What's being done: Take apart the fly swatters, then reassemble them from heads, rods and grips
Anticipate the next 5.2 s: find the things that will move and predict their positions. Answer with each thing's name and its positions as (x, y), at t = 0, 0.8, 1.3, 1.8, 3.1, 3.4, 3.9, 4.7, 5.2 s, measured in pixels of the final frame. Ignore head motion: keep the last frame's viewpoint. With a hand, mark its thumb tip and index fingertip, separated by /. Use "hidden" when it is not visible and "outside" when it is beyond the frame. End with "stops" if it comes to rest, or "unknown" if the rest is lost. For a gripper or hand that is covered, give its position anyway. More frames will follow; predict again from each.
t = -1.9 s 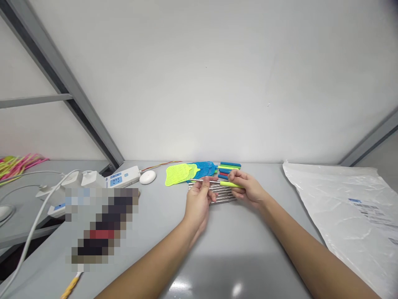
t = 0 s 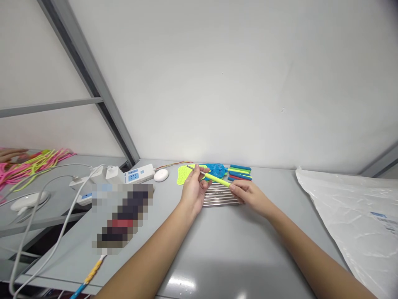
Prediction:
telescopic metal rod with neon yellow grip: (210, 176) (222, 183) (223, 181) (225, 199) (228, 221) stops
left hand: (199, 165)/(203, 170) (216, 170)/(219, 175) (211, 170)/(211, 173) (212, 205)/(211, 208) (196, 231)/(191, 207) (198, 235)/(188, 207) unknown
right hand: (231, 186)/(241, 198) (226, 190)/(232, 198) (233, 187)/(229, 187) (236, 200)/(237, 199) (255, 227)/(260, 204) (257, 236)/(262, 209) unknown

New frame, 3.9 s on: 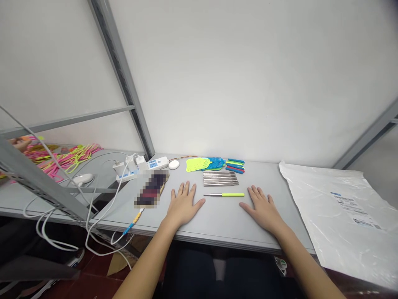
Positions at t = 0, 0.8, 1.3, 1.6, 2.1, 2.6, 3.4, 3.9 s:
neon yellow fly swatter head: (197, 164) (197, 164) (197, 163) (198, 164) (196, 161) (205, 167) (213, 172) (208, 178)

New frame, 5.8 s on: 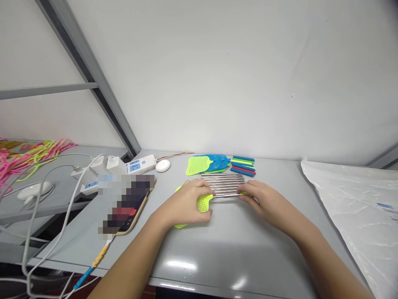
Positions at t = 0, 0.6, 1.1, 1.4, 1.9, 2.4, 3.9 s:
telescopic metal rod with neon yellow grip: (240, 194) (240, 194) (239, 196) (238, 197) (238, 191) (242, 188) (247, 186)
neon yellow fly swatter head: (193, 204) (193, 206) (191, 205) (191, 204) (189, 196) (195, 189) (202, 190)
left hand: (210, 213)/(217, 199) (211, 216)/(217, 204) (212, 203)/(215, 207) (213, 202)/(215, 203) (184, 166)/(185, 159) (192, 168)/(194, 175) (198, 170)/(201, 173)
right hand: (243, 197)/(239, 197) (243, 196)/(238, 197) (239, 198)/(236, 199) (238, 198)/(234, 200) (239, 193)/(235, 192) (246, 189)/(241, 189) (247, 189)/(246, 188)

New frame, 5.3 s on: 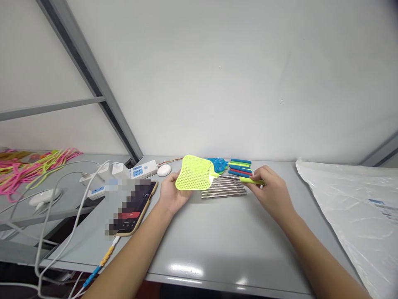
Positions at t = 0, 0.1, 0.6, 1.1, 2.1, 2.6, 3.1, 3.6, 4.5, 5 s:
telescopic metal rod with neon yellow grip: (241, 179) (241, 178) (228, 184) (222, 204) (221, 202) (218, 198) (216, 204) (220, 200) (219, 199) (214, 203)
neon yellow fly swatter head: (196, 174) (196, 170) (186, 167) (199, 164) (196, 165) (191, 163) (189, 165) (196, 165) (191, 162) (178, 155)
left hand: (185, 175)/(190, 167) (191, 176)/(194, 170) (205, 175)/(209, 172) (209, 178)/(215, 182) (208, 177)/(214, 182) (201, 172)/(208, 178) (199, 172)/(202, 176) (206, 175)/(213, 181) (206, 177)/(213, 184) (195, 171)/(201, 176)
right hand: (247, 180)/(256, 184) (246, 180)/(256, 184) (232, 188)/(239, 190) (216, 201)/(216, 207) (216, 199)/(221, 206) (215, 200)/(220, 207) (214, 203)/(221, 213) (216, 198)/(219, 208) (215, 198)/(219, 207) (212, 205)/(220, 213)

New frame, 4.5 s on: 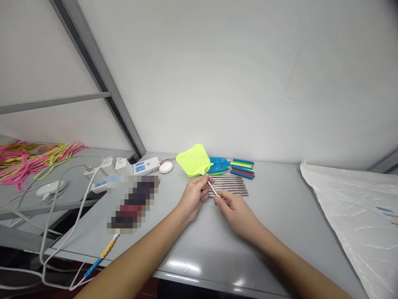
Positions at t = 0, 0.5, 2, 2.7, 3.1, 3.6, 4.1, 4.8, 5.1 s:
telescopic metal rod with neon yellow grip: (220, 199) (215, 202) (222, 189) (221, 186) (224, 194) (222, 185) (212, 180) (230, 183) (233, 185)
neon yellow fly swatter head: (193, 160) (180, 153) (160, 154) (153, 154) (143, 163) (129, 156) (101, 147) (107, 127) (104, 129)
left hand: (208, 176)/(214, 183) (197, 169)/(203, 175) (191, 166)/(197, 171) (196, 167)/(203, 174) (216, 183)/(221, 187) (204, 174)/(209, 180) (188, 164)/(194, 171) (203, 164)/(211, 172) (231, 176)/(240, 186)
right hand: (216, 197)/(219, 207) (213, 204)/(220, 213) (228, 194)/(230, 202) (232, 192)/(240, 203) (231, 197)/(236, 206) (241, 191)/(244, 200) (244, 190)/(247, 199) (280, 206)/(287, 221) (282, 211)/(277, 211)

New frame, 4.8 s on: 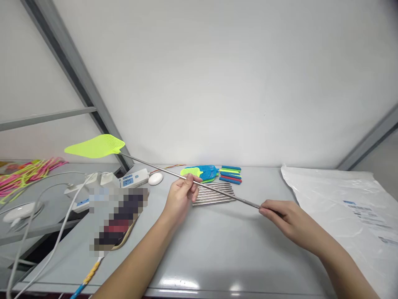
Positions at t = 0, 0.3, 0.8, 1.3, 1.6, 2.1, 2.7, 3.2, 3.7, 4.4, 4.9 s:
telescopic metal rod with neon yellow grip: (218, 191) (220, 194) (201, 185) (184, 184) (195, 187) (205, 186) (188, 177) (206, 181) (213, 192) (237, 199) (245, 202)
neon yellow fly swatter head: (96, 147) (93, 149) (47, 135) (30, 134) (58, 141) (88, 143) (94, 135) (109, 144) (114, 160) (144, 167) (162, 177)
left hand: (192, 175)/(199, 182) (217, 185)/(227, 194) (201, 180)/(212, 186) (208, 184)/(216, 192) (225, 190)/(232, 196) (221, 187)/(225, 191) (241, 192)/(245, 196) (208, 176)/(213, 181) (233, 193)/(237, 196) (208, 181)/(217, 181) (195, 181)/(207, 177)
right hand: (263, 210)/(270, 223) (264, 214)/(261, 215) (289, 217)/(286, 218) (281, 219)/(281, 224) (275, 219)/(276, 222) (275, 216)/(274, 216) (274, 212)/(277, 217) (295, 215)/(294, 218) (272, 215)/(275, 219) (282, 217)/(284, 222) (272, 213)/(275, 218)

